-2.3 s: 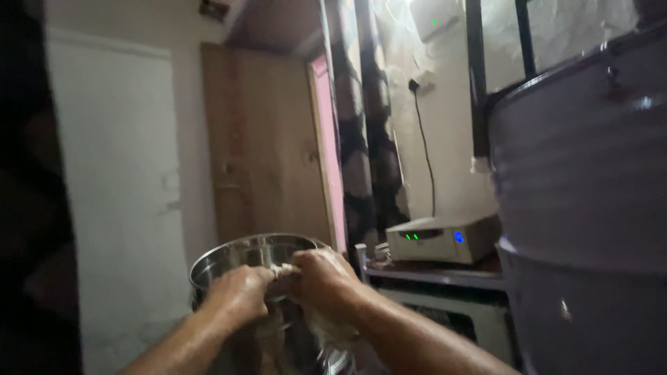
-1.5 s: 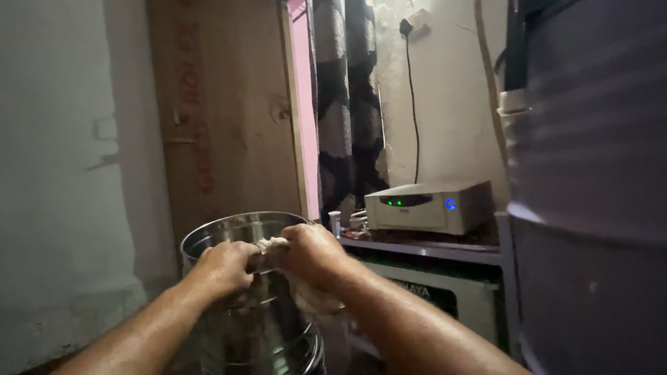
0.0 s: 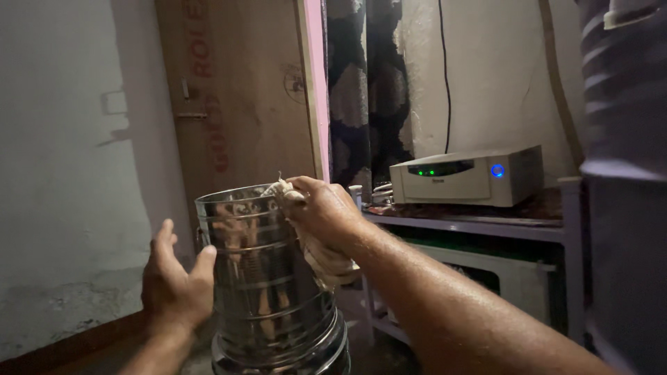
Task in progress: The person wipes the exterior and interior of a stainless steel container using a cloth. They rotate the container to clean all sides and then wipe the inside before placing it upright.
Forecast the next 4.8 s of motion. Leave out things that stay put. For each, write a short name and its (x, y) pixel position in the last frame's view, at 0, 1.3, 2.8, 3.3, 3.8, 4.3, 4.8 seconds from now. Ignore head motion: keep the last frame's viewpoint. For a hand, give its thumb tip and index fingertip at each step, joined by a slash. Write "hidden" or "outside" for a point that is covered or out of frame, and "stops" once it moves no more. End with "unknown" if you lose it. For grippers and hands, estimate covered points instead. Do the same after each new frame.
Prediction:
open stainless steel container: (266, 271) (223, 362) outside outside outside outside outside
off-white cloth: (318, 248) (312, 307) outside outside outside outside outside
left hand: (208, 249)/(162, 223) (177, 313)/(124, 231) outside outside outside outside outside
right hand: (285, 212)/(288, 182) (253, 272)/(277, 259) outside outside outside outside outside

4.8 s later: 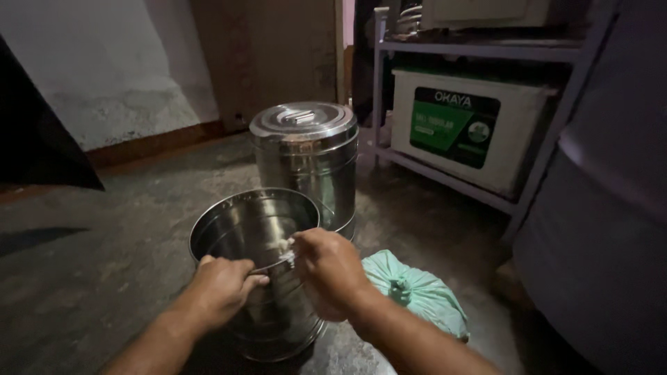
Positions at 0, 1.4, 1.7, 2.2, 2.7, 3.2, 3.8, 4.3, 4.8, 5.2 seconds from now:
open stainless steel container: (263, 270) (245, 268) (247, 272) (250, 271) (252, 276) (241, 270) stops
off-white cloth: (311, 283) (274, 293) (283, 296) (295, 291) (307, 290) (262, 312) (267, 314) (271, 305) (280, 306) (267, 265)
left hand: (266, 276)/(249, 282) (255, 271)/(251, 276) (255, 269)/(253, 273) (264, 272)/(249, 279) (262, 277)/(243, 286) (242, 278)/(237, 281) (249, 276)/(239, 282) (248, 282)/(230, 288) (252, 280)/(237, 285) (240, 281)/(238, 282)
right hand: (299, 252)/(294, 243) (272, 265)/(257, 248) (276, 256)/(270, 243) (281, 252)/(280, 243) (287, 253)/(285, 247) (246, 266)/(253, 263) (253, 270)/(255, 262) (258, 254)/(266, 254) (261, 254)/(267, 249) (266, 226)/(273, 210)

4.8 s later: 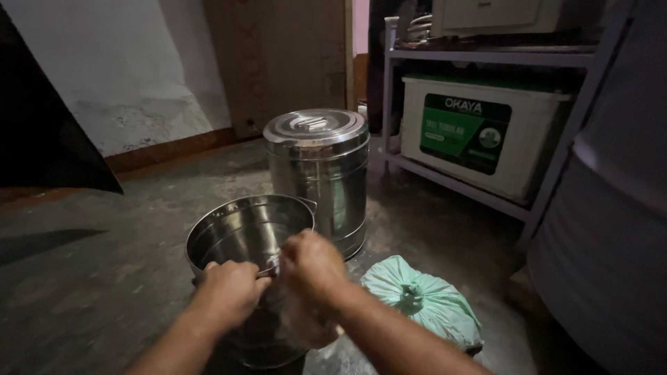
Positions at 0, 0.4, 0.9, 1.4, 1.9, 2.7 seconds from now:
off-white cloth: (298, 307) (285, 266) (300, 244) (299, 252) (275, 266) (291, 284)
left hand: (270, 281)/(255, 286) (258, 282)/(256, 283) (281, 276)/(259, 285) (271, 284)/(253, 286) (249, 281)/(243, 282) (250, 284)/(247, 281)
right hand: (280, 255)/(285, 251) (285, 227)/(291, 213) (305, 266)/(291, 237) (302, 274)/(294, 253) (267, 282)/(268, 264) (294, 292)/(280, 266)

